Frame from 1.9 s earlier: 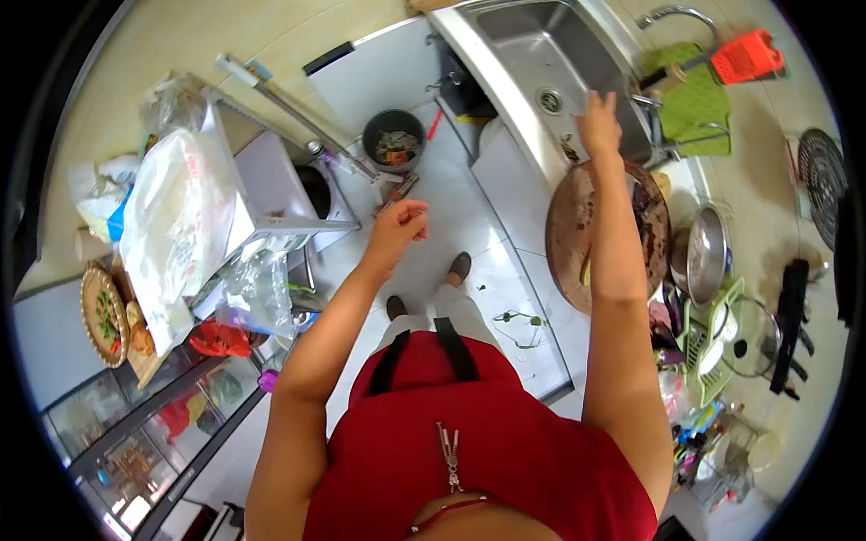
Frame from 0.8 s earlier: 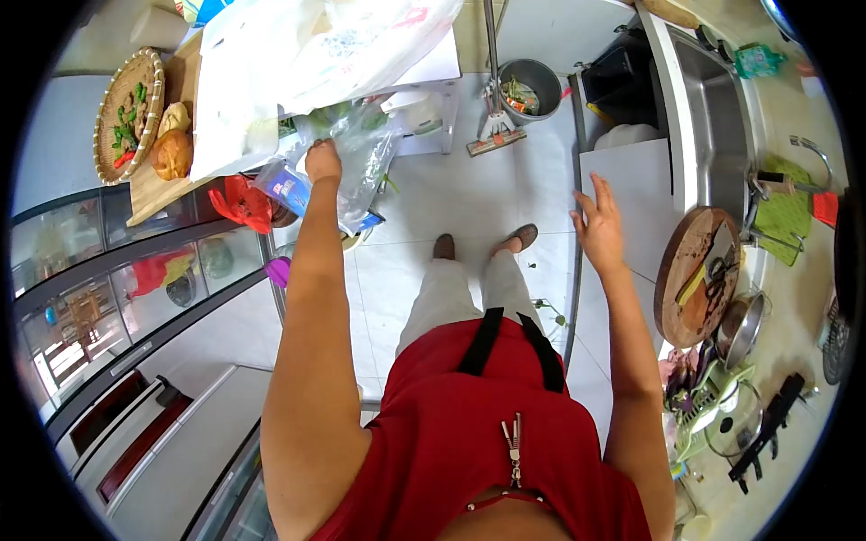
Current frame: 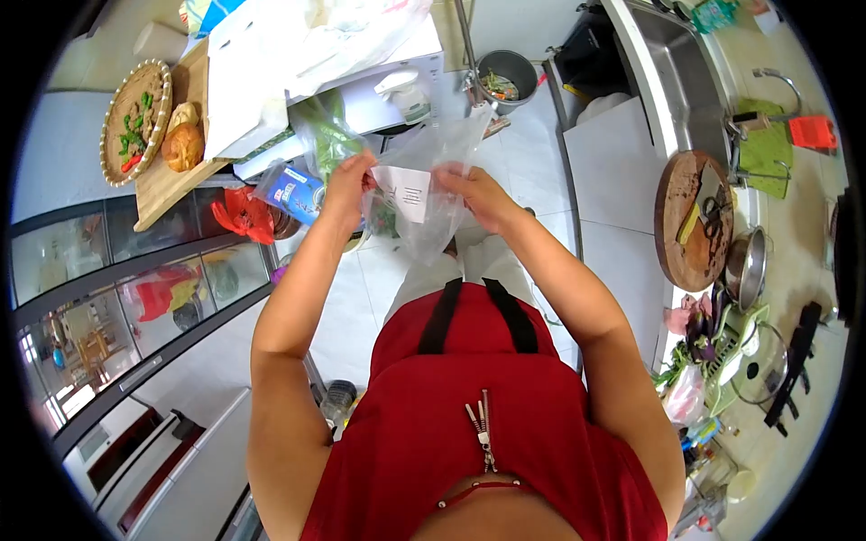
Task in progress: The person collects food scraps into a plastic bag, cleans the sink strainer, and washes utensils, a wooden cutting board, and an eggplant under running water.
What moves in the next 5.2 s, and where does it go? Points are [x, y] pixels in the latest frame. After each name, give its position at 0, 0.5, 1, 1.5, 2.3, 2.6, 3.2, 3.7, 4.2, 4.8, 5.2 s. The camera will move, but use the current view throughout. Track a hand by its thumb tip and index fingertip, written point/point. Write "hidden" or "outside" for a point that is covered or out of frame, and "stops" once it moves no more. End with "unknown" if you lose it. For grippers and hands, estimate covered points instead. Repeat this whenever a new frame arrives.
clear plastic bag with vegetable scraps: [422, 183] [592, 135] [678, 127] [748, 135] [721, 57] [717, 55] [712, 55] [720, 73] [714, 87] [716, 81] [708, 81]
left hand: [369, 153]/[374, 163] [500, 116]/[500, 114] [635, 82]/[644, 90] [696, 122]/[689, 115] [661, 27]/[667, 39] [671, 41]/[667, 48] [662, 48]/[660, 57] [679, 69]/[690, 68] [660, 81]/[674, 75] [660, 82]/[678, 71] [664, 76]/[675, 69]
right hand: [441, 173]/[430, 173] [594, 143]/[591, 148] [649, 149]/[631, 144] [731, 124]/[720, 106] [728, 102]/[718, 86] [725, 96]/[715, 85] [703, 88]/[712, 76] [710, 105]/[712, 91] [674, 106]/[685, 88] [694, 97]/[698, 85] [685, 102]/[688, 95]

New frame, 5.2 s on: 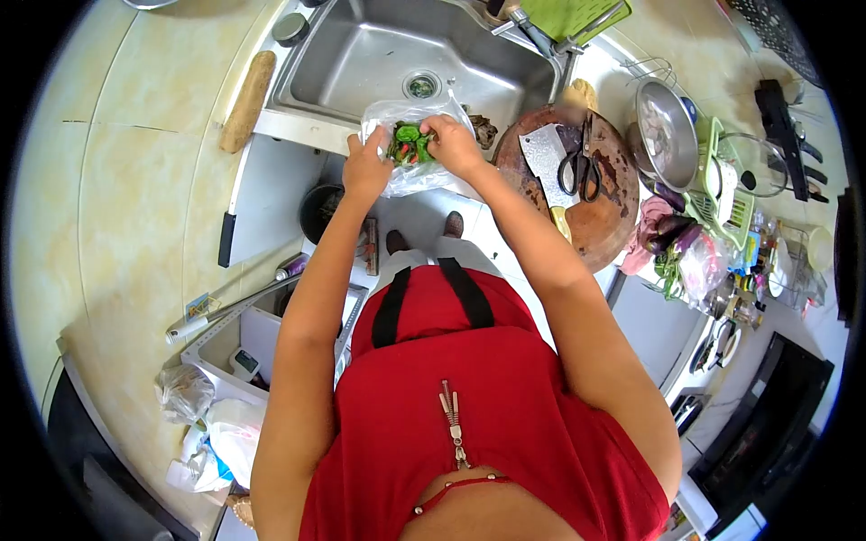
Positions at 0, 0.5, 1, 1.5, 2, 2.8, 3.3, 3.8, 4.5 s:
left hand: [386, 162]/[382, 128] [385, 155]/[388, 138] [385, 157]/[391, 150] [400, 163]/[391, 151] [391, 153]/[395, 153] [389, 165]/[379, 123] [392, 161]/[381, 116] [386, 159]/[369, 115] [390, 150]/[383, 145]
right hand: [431, 144]/[425, 131] [425, 153]/[424, 137] [423, 159]/[429, 151] [413, 155]/[422, 151] [419, 151]/[422, 149] [440, 155]/[436, 142] [426, 141]/[431, 133] [424, 152]/[423, 138] [427, 151]/[426, 145]

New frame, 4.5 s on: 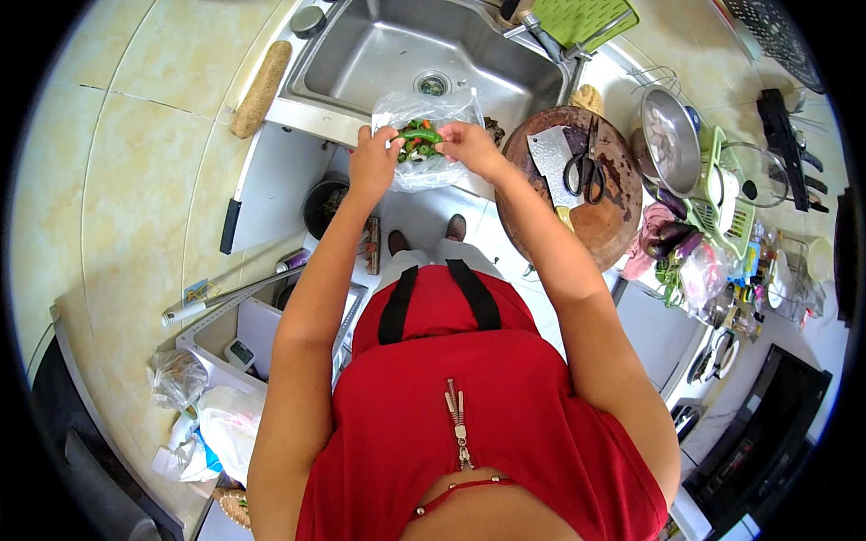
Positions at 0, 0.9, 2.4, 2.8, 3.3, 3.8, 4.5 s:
clear plastic bag with vegetable scraps: [425, 139] [416, 141] [410, 142] [420, 146] [400, 144] [391, 140] [392, 136]
bunch of red and green chili peppers: [419, 134] [412, 130] hidden hidden [398, 143] [393, 136] [393, 131]
left hand: [401, 140]/[395, 135] [386, 137]/[383, 143] [373, 163]/[366, 113] [382, 182]/[397, 142] [369, 155]/[358, 132] [370, 128]/[354, 111] [371, 124]/[370, 110]
right hand: [437, 144]/[437, 139] [426, 142]/[436, 123] [419, 121]/[412, 113] [391, 131]/[391, 128] [402, 139]/[395, 129] [400, 145]/[390, 139] [385, 127]/[388, 106]

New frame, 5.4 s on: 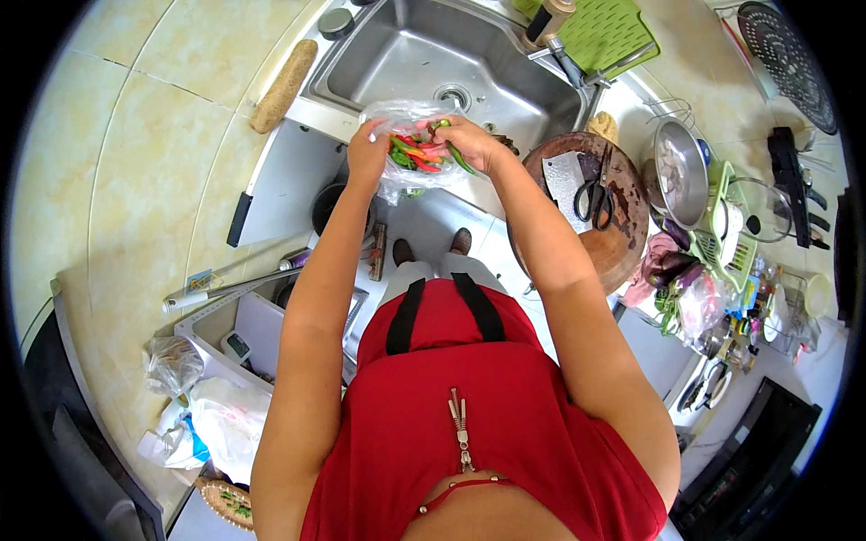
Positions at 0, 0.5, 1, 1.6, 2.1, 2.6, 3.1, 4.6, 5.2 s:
clear plastic bag with vegetable scraps: [413, 146] [414, 148] [412, 149] [412, 152] [416, 151] [424, 152] [417, 152] [430, 159] [410, 144]
bunch of red and green chili peppers: [444, 143] [419, 145] [419, 153] [428, 152] [453, 155] [453, 146] [444, 131] [431, 129] [428, 139]
left hand: [387, 135]/[387, 122] [387, 139]/[386, 124] [382, 139]/[381, 124] [381, 144]/[381, 127] [384, 141]/[387, 124] [402, 145]/[405, 129] [393, 135]/[387, 128] [403, 157]/[406, 146] [371, 153]/[386, 135]
right hand: [431, 137]/[419, 129] [417, 165]/[429, 149] [421, 151]/[429, 134] [443, 160]/[448, 151] [450, 147]/[440, 147] [449, 133]/[444, 143] [457, 117]/[447, 112] [425, 123]/[425, 124] [430, 145]/[437, 135]

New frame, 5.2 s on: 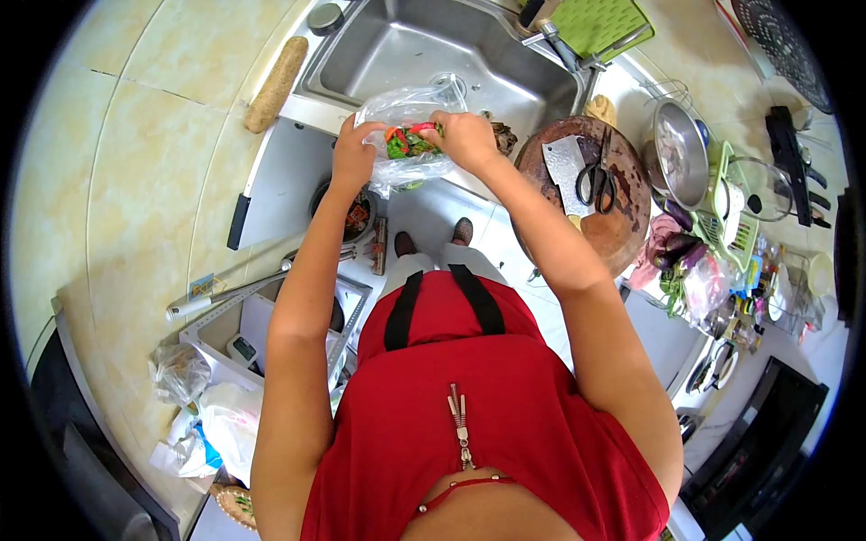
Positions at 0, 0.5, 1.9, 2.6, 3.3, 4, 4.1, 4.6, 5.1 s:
clear plastic bag with vegetable scraps: [409, 135] [410, 134] [401, 118] [372, 96] [367, 97] [370, 96] stops
bunch of red and green chili peppers: [426, 128] [436, 119] [614, 100] [614, 108] stops
clump of brown food scraps: [502, 137] [502, 137] [502, 137] [502, 137] [493, 118] [480, 102] [480, 105] [469, 118] [460, 54]
left hand: [369, 146]/[384, 127] [369, 144]/[382, 122] [360, 111]/[357, 83] [331, 94]/[321, 75] [329, 99]/[319, 83] [332, 97]/[322, 80] [333, 99]/[322, 81] [332, 97]/[322, 80] [336, 94]/[322, 74]
right hand: [429, 134]/[435, 124] [431, 126]/[425, 113] [611, 97]/[619, 90] [490, 92]/[499, 96] [475, 112]/[501, 116] [471, 102]/[477, 98] [471, 107]/[475, 103] [465, 117]/[467, 112] [457, 62]/[466, 51]

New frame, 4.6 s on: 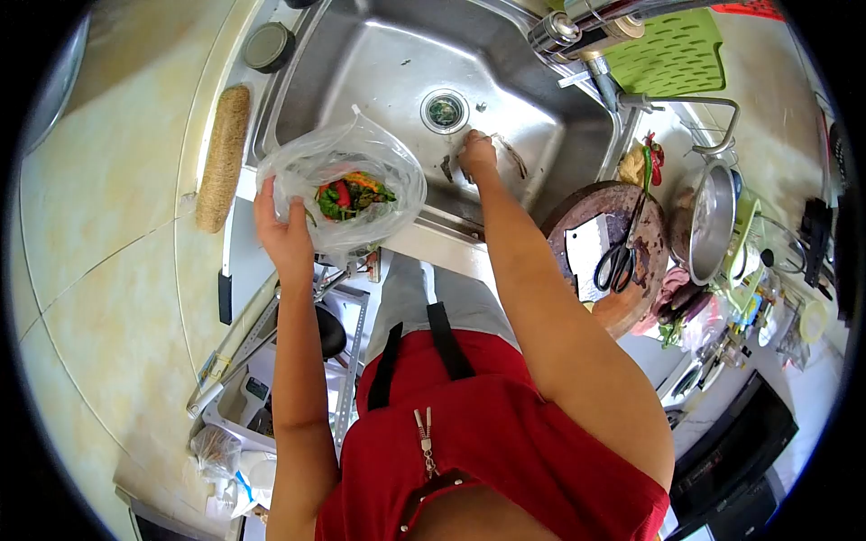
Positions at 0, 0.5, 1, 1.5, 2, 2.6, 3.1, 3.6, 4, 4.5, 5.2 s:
clump of brown food scraps: [472, 154] [475, 123] [326, 188] [346, 185] stops
small dark food scrap: [447, 168] [447, 168] [447, 168] [447, 168] [447, 168] [436, 142] hidden hidden hidden hidden hidden
right hand: [467, 149]/[470, 140] [466, 127]/[480, 107] [348, 210]/[334, 184] [486, 118]/[490, 104] [454, 121]/[445, 112] [442, 135]/[438, 130] [446, 131]/[441, 125] [430, 127]/[435, 121] [434, 129]/[439, 123] [419, 115]/[425, 109] [444, 124]/[442, 117]

